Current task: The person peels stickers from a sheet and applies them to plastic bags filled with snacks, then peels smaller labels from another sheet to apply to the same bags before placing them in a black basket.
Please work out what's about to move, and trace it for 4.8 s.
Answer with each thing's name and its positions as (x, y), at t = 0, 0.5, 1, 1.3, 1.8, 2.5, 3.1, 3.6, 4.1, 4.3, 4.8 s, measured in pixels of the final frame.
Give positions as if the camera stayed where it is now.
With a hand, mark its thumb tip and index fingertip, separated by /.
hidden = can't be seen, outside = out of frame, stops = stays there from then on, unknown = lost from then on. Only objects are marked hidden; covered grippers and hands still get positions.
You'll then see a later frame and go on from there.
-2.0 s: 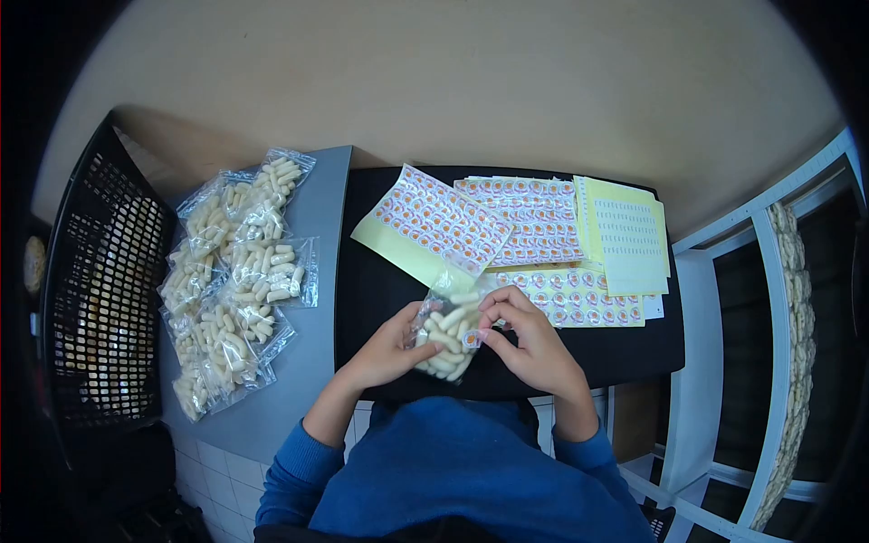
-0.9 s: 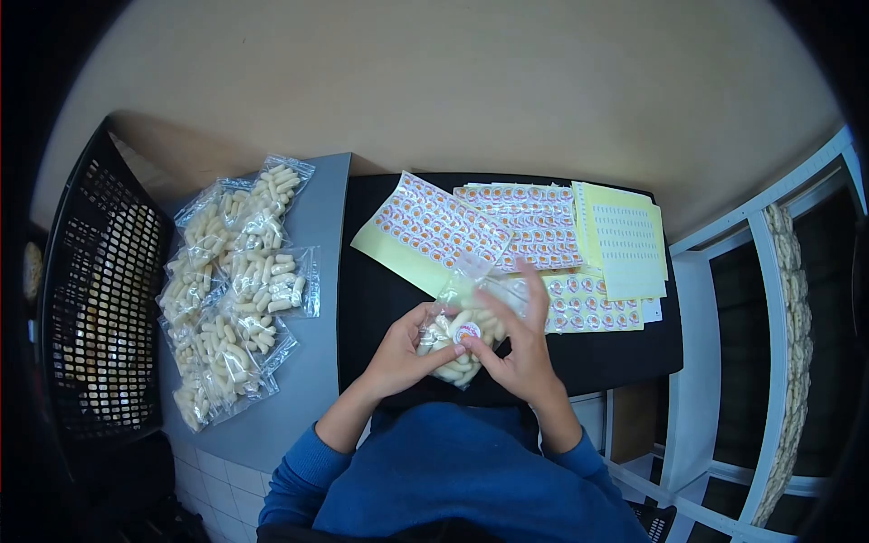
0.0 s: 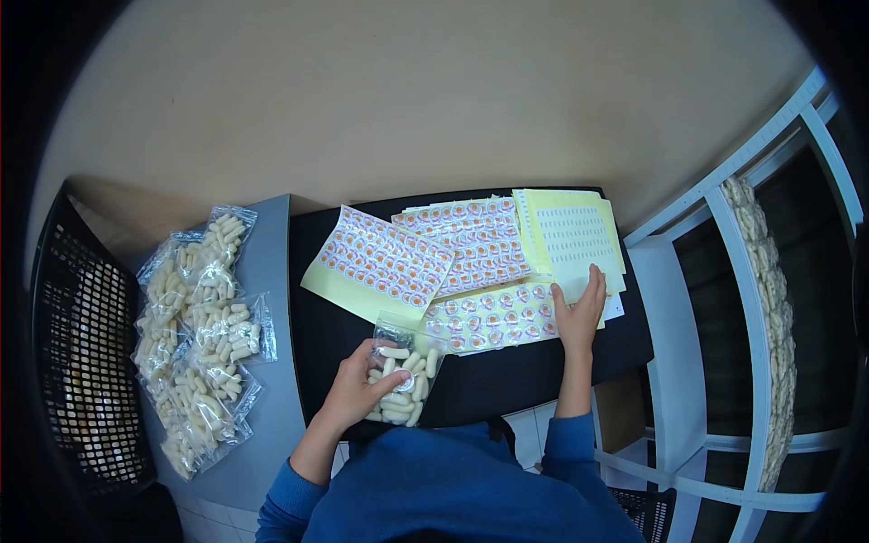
clear bag of white snacks: (403, 375) (418, 383) (374, 418) (374, 418) (374, 418) (374, 418) (414, 388) (418, 382) (409, 386) stops
yellow sheet of small white labels: (578, 246) (583, 239) (426, 328) (428, 306) (421, 289) (433, 316) (540, 246) stops
round orange and white sticker: (403, 381) hidden hidden hidden hidden hidden (419, 386) (421, 385) (420, 386) (421, 388) (413, 399)
small white label: hidden hidden hidden hidden hidden (573, 231) (494, 300) (440, 344) (417, 343) (414, 347) (416, 360)
left hand: (406, 374)/(393, 348) (422, 392)/(395, 338) (348, 266)/(394, 275) (396, 299)/(406, 279) (401, 334)/(407, 281) (367, 306)/(375, 263) (412, 386)/(395, 349) (415, 362)/(416, 342) (412, 361)/(418, 344) (411, 357)/(415, 352) (413, 368)/(415, 363)
right hand: (557, 289)/(593, 266) (589, 277)/(589, 271) (489, 390)/(477, 390) (475, 366)/(483, 337) (416, 300)/(416, 278) (527, 297)/(581, 236) (571, 278)/(595, 262) (439, 350)/(442, 349) (421, 349)/(426, 348) (419, 350)/(426, 351) (425, 364)/(436, 356)

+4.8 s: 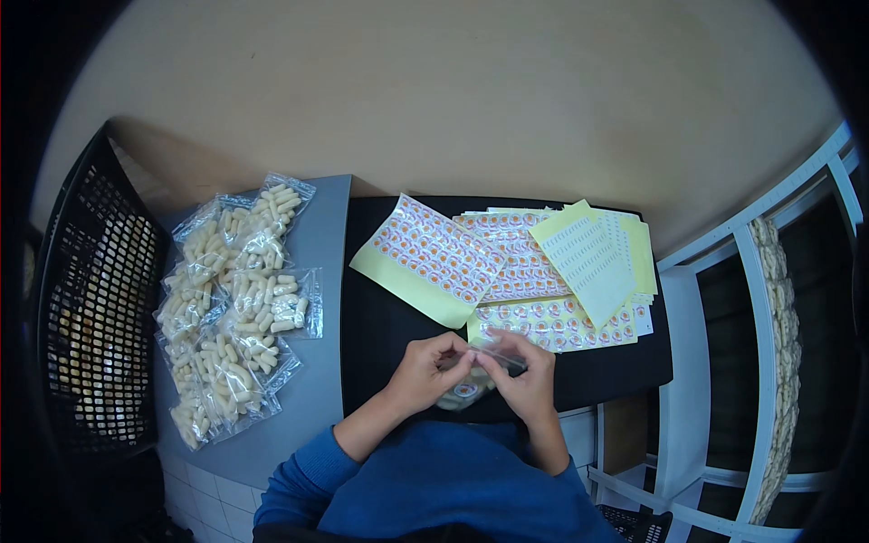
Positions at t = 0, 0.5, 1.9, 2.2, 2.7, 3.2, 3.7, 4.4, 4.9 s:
clear bag of white snacks: (276, 303) (283, 303) (461, 321) (475, 343) (472, 357) (465, 351) (459, 348) (453, 338) (465, 339)
left hand: (469, 359)/(470, 354) (315, 302)/(304, 260) (394, 265)/(412, 243) (477, 321)/(462, 272) (479, 340)/(455, 279) (469, 335)/(432, 285) (459, 330)/(428, 248) (456, 332)/(453, 255) (450, 325)/(392, 216)
right hand: (482, 356)/(493, 349) (712, 491)/(713, 490) (479, 342)/(478, 328) (506, 328)/(506, 315) (491, 338)/(499, 331) (487, 332)/(488, 324) (490, 325)/(491, 318) (479, 326)/(481, 320) (527, 323)/(547, 301)

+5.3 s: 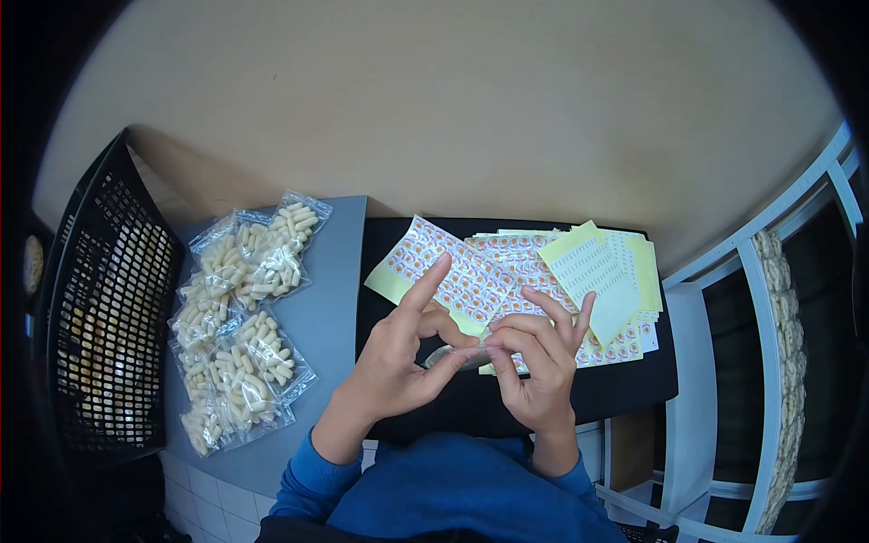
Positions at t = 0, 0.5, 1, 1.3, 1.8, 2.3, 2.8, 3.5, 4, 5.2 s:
clear bag of white snacks: (464, 357) (454, 358) (438, 396) (450, 422) (447, 393) stops
sheet of round orange stickers: (441, 276) (441, 276) (441, 276) (439, 277) (448, 281) (472, 252) (435, 224) (441, 215) (451, 203) (438, 222)
left hand: (470, 351)/(442, 255) (471, 352)/(442, 256) (425, 386)/(440, 335) (471, 400)/(473, 382) (464, 304)/(469, 292) (471, 316)/(473, 290) (468, 321)/(472, 311) (470, 337)/(470, 321) (466, 331)/(471, 317) (439, 307)/(453, 293)
right hand: (488, 346)/(493, 343) (485, 350)/(486, 350) (480, 331)/(496, 304) (465, 345)/(464, 311) (505, 315)/(495, 305) (476, 368)/(488, 346) (496, 333)/(495, 309) (488, 339)/(499, 327) (489, 331)/(499, 312) (481, 326)/(489, 306)

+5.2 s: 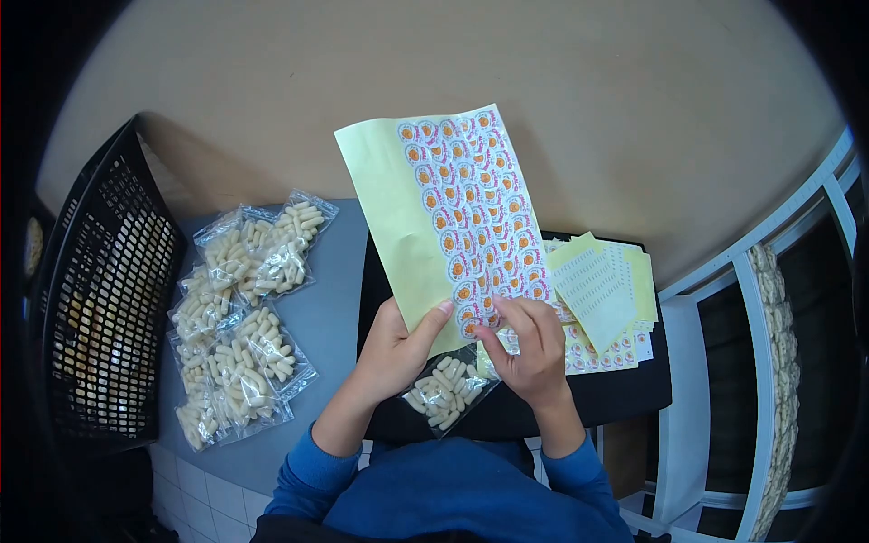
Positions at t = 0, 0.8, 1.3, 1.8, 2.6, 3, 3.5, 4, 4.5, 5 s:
sheet of round orange stickers: (448, 224) (453, 222) (443, 231) (445, 243) (432, 279) stops
round orange and white sticker: (468, 324) (465, 331) (463, 343) (472, 374) (503, 378) (458, 386) (451, 389) stops
left hand: (448, 305)/(460, 293) (460, 302)/(454, 288) (452, 297)/(445, 280) (453, 297)/(442, 272) (446, 380)/(421, 344) (446, 394)/(450, 358) (435, 398)/(445, 367) unknown
right hand: (485, 326)/(495, 306) (479, 334)/(478, 328) (476, 351)/(469, 350) (481, 382)/(481, 387) (508, 382)/(511, 377) (468, 381)/(470, 376) (458, 383)/(460, 381) (457, 385)/(458, 380) (455, 386)/(456, 372) (453, 382)/(451, 356)

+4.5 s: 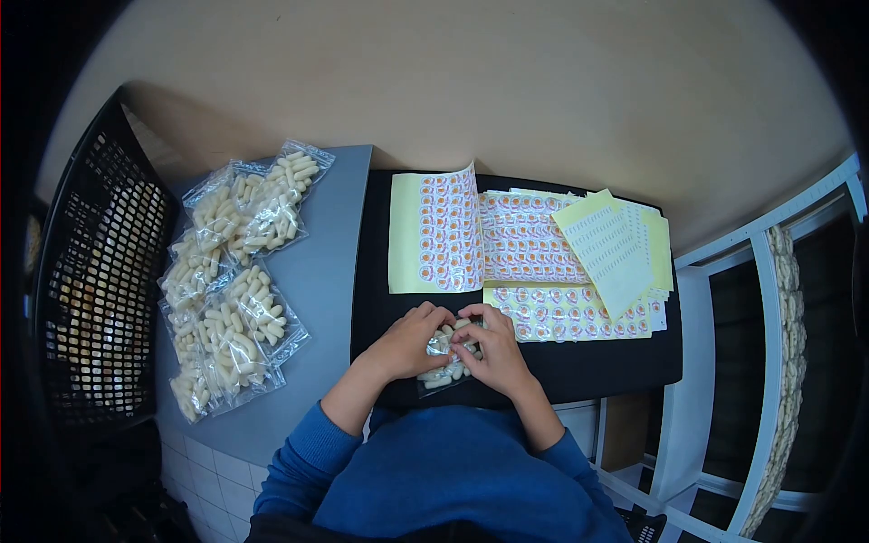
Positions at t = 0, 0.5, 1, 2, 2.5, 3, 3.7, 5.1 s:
yellow sheet of small white labels: (606, 251) (606, 251) (606, 251) (559, 269) (485, 264) (501, 256) (488, 279) (586, 249)
clear bag of white snacks: (445, 357) (454, 356) (452, 352) (466, 366) (466, 366) (466, 366) (466, 366) (492, 291)
round orange and white sticker: (449, 352) (452, 352) (449, 355) (465, 356) hidden hidden hidden (489, 311)
small white label: hidden hidden hidden hidden hidden (489, 280) (601, 250) (536, 273)
left hand: (448, 360)/(450, 325) (451, 366)/(446, 320) (450, 350)/(445, 321) (435, 275)/(487, 258) (481, 274)/(480, 245) (487, 302)/(494, 275) (485, 302)/(489, 273) (483, 311)/(489, 269)
right hand: (458, 349)/(460, 334) (456, 344)/(455, 315) (464, 350)/(467, 317) (608, 316)/(605, 325) (565, 304)/(557, 287) (491, 278)/(511, 255) (589, 285)/(622, 254) (537, 271)/(537, 272)

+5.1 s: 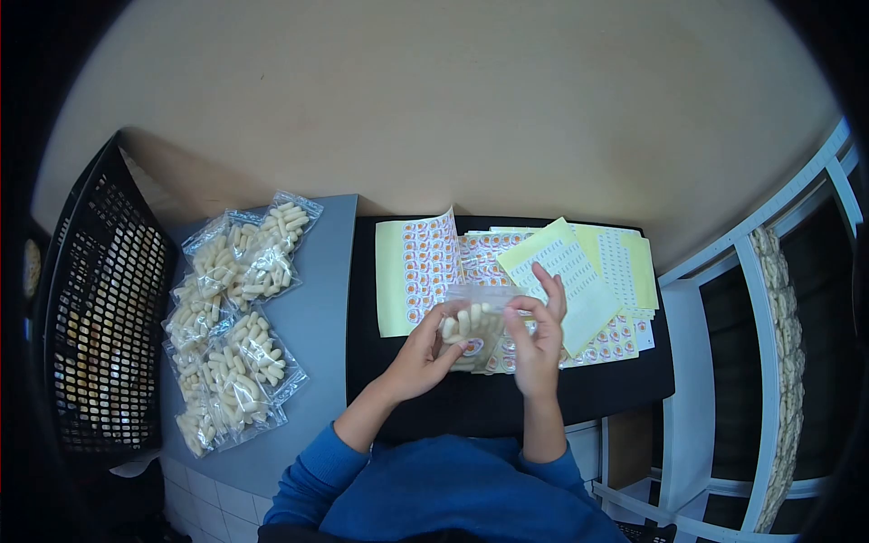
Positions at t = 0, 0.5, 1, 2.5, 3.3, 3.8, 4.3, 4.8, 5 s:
clear bag of white snacks: (474, 329) (473, 329) (473, 334) (720, 502) hidden hidden hidden hidden hidden
clear bags of white snacks: (263, 273) (263, 273) (263, 273) (263, 273) (267, 272) (296, 293) (343, 333) (335, 329) (337, 318)
small white label: (511, 311) (463, 308) (462, 310) hidden hidden hidden hidden hidden hidden
left hand: (466, 349)/(469, 309) (468, 354)/(463, 305) (472, 358)/(463, 305) (449, 338)/(460, 327) (301, 281)/(270, 251) (345, 326)/(320, 278) (368, 378)/(370, 343) (300, 241)/(276, 209) (291, 234)/(274, 211)
right hand: (511, 309)/(512, 309) (471, 312)/(475, 311) (468, 312)/(481, 313) (704, 490)/(711, 492) (674, 526)/(683, 527) (681, 450)/(692, 450) (410, 347)/(408, 320) (363, 374)/(366, 321) (362, 378)/(362, 321)

